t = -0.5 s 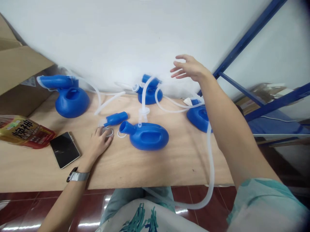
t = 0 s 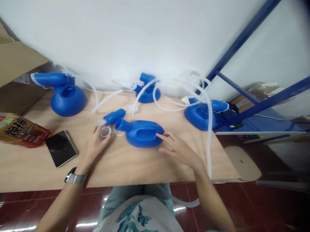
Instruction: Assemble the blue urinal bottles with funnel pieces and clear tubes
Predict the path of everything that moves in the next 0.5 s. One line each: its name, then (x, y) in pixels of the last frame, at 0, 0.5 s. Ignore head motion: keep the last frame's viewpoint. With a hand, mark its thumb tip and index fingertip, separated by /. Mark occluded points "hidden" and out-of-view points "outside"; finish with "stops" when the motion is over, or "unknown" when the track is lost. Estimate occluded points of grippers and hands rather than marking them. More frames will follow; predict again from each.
white plastic ring: (105, 131) (125, 124)
left hand: (111, 133)/(108, 125) (131, 125)/(129, 119)
right hand: (161, 148)/(156, 133) (150, 130)/(151, 125)

